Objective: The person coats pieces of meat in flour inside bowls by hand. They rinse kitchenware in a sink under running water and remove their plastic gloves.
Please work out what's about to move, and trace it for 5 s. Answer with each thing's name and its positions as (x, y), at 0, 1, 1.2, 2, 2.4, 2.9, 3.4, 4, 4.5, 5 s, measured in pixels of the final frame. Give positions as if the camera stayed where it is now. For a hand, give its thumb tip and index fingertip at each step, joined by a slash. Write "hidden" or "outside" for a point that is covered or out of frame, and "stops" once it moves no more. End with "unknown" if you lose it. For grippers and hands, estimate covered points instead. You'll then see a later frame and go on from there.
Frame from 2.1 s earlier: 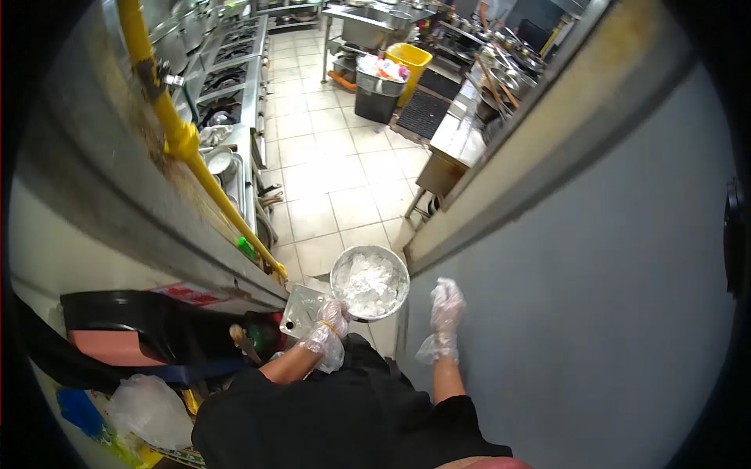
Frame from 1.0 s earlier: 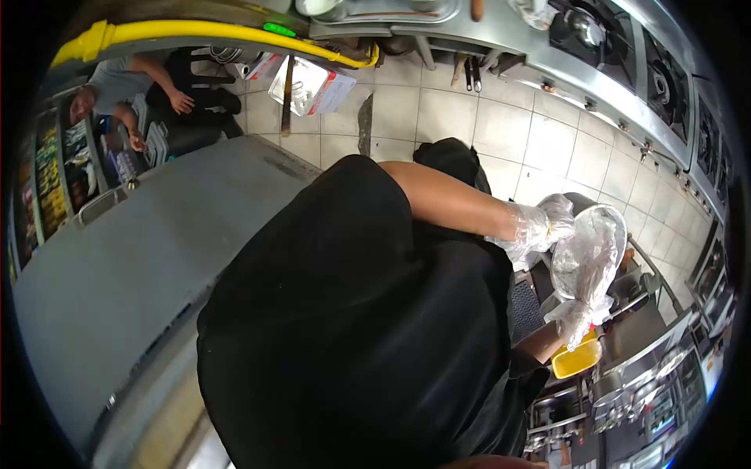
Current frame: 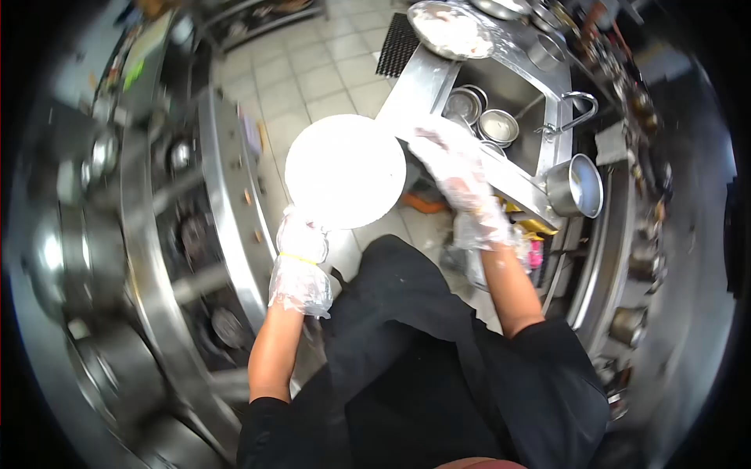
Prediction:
metal pot of flour: (345, 171) outside outside outside stops
metal colander of raw meat: (452, 32) outside (456, 1) (458, 8) (458, 8) (458, 11) (453, 30) (461, 10) stops
left hand: (307, 208)/(314, 203) outside outside outside outside outside (458, 23)/(465, 29) outside outside outside
right hand: (426, 150)/(423, 131) (469, 10)/(481, 13) (461, 12)/(474, 15) outside outside outside/(485, 9) (480, 2)/(485, 9) outside outside outside

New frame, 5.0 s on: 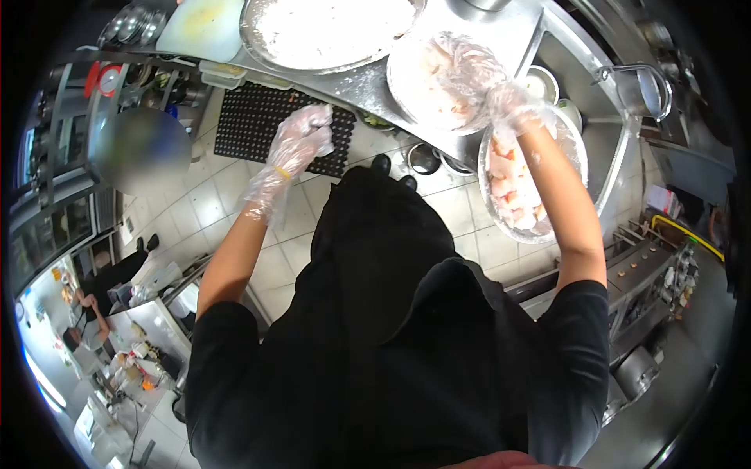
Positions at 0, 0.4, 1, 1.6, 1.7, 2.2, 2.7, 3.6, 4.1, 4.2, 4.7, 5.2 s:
left hand: (325, 131)/(327, 118) (254, 197)/(256, 196) (258, 141)/(260, 138) (257, 169)/(260, 169) (257, 169)/(260, 169) (266, 193)/(267, 189) (287, 224)/(286, 219) (270, 176)/(272, 172) (265, 187)/(266, 183) (266, 189)/(267, 185) (268, 181)/(269, 176) (274, 200)/(274, 193)
right hand: (437, 74)/(441, 69) (445, 68)/(449, 54) (463, 84)/(469, 78) (451, 94)/(459, 91) (449, 97)/(456, 93) (462, 84)/(466, 79) (448, 84)/(452, 77) (480, 51)/(472, 39) outside (444, 14)/(442, 2) (447, 83)/(447, 75) (470, 78)/(471, 69)

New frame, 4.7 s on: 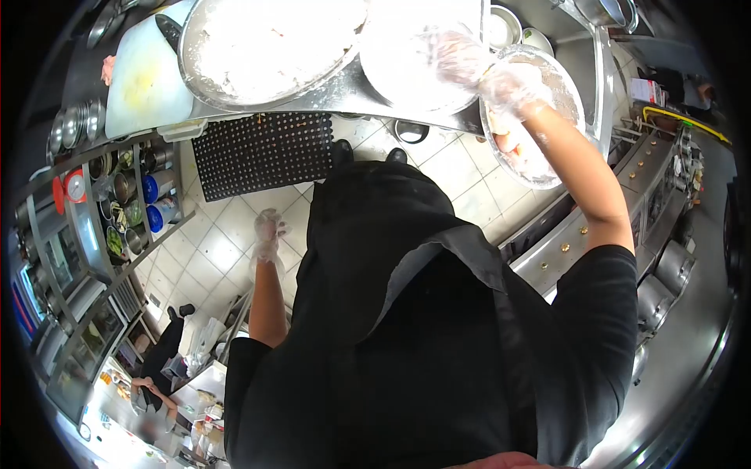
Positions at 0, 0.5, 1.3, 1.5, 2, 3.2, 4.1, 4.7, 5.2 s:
left hand: (278, 216)/(277, 210) (291, 230)/(288, 224) (277, 242)/(277, 237) (270, 242)/(271, 236) (259, 218)/(259, 212) (338, 233)/(331, 227) (316, 225)/(315, 220) (291, 221)/(292, 217) (289, 204)/(291, 201)
right hand: (428, 61)/(424, 53) (447, 49)/(444, 38) (272, 29)/(270, 19) (255, 28)/(244, 22) (304, 4)/outside (521, 142)/(517, 133) (465, 63)/(451, 52) (445, 45)/(439, 34) (437, 56)/(435, 46)

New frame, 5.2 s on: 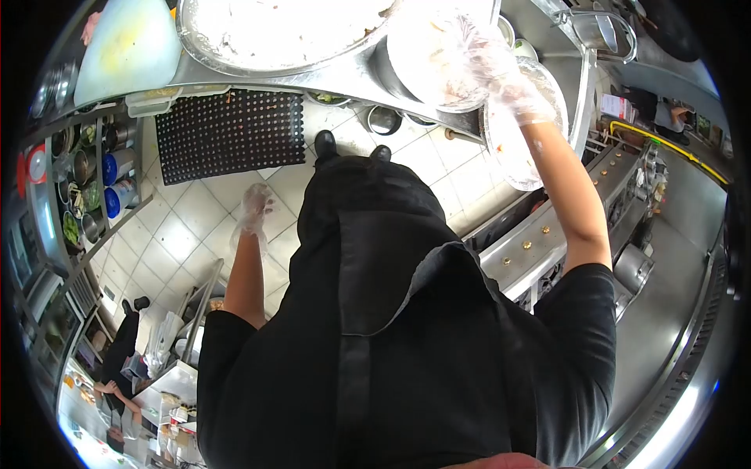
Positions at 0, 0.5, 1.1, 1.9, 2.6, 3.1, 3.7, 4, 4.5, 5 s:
left hand: (265, 189)/(267, 185) (268, 212)/(266, 208) (333, 264)/(327, 259) (285, 223)/(284, 220) (266, 217)/(265, 213) (265, 229)/(265, 226) (263, 219)/(265, 217) (246, 211)/(248, 208) (268, 234)/(268, 230) (274, 217)/(270, 211)
right hand: (457, 56)/(455, 45) (459, 48)/(457, 39) (457, 68)/(455, 59) (449, 65)/(441, 40) (448, 75)/(450, 66) outside (451, 55)/(451, 54) (439, 3)/outside (426, 42)/(426, 25) (529, 111)/(527, 100)

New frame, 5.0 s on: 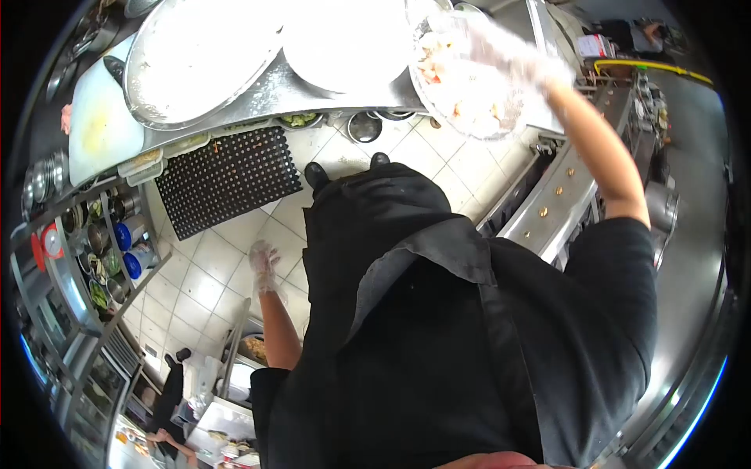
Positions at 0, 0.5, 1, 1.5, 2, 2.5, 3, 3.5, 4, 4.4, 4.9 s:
left hand: (266, 244)/(263, 240) (326, 239)/(324, 235) (322, 256)/(323, 254) (277, 234)/(277, 231) (261, 243)/(263, 241) (255, 232)/(256, 229) (257, 241)/(258, 238) (265, 241)/(265, 238) stops
right hand: (466, 61)/(462, 52) (453, 102)/(450, 93) (475, 56)/(467, 48) (353, 36)/(344, 25) (345, 43)/(344, 28) (349, 53)/(347, 46) (359, 64)/(349, 56) (367, 60)/(365, 53) (379, 50)/(373, 42) (375, 48)/(366, 39) (382, 45)/(370, 36)

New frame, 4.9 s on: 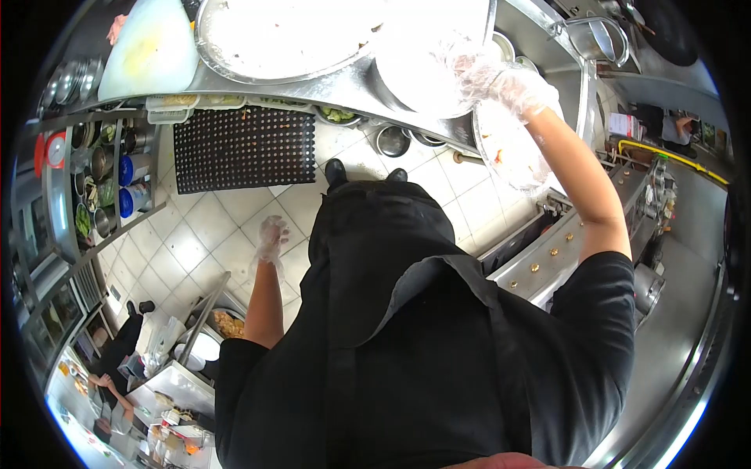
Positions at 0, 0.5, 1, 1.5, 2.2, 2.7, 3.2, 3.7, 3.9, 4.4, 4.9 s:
metal colander of raw meat: (518, 134) (518, 134) (518, 134) (518, 134) (518, 134) (518, 134) (518, 134) (536, 144) (544, 149) (529, 151) (512, 149)
left hand: (278, 219)/(281, 217) (275, 219)/(277, 218) (276, 233)/(276, 229) (274, 223)/(276, 222) (273, 236)/(270, 230) (273, 228)/(275, 228) (452, 166)/(444, 154) (496, 157)/(496, 152) (507, 163)/(504, 161) (477, 161)/(479, 158) (414, 115)/(416, 110)
right hand: (459, 80)/(451, 67) (471, 59)/(460, 47) outside (420, 73)/(416, 64) (435, 84)/(437, 78) outside (528, 158)/(525, 149) (481, 161)/(478, 151) (488, 157)/(485, 147) (527, 104)/(511, 87) (438, 77)/(434, 58)

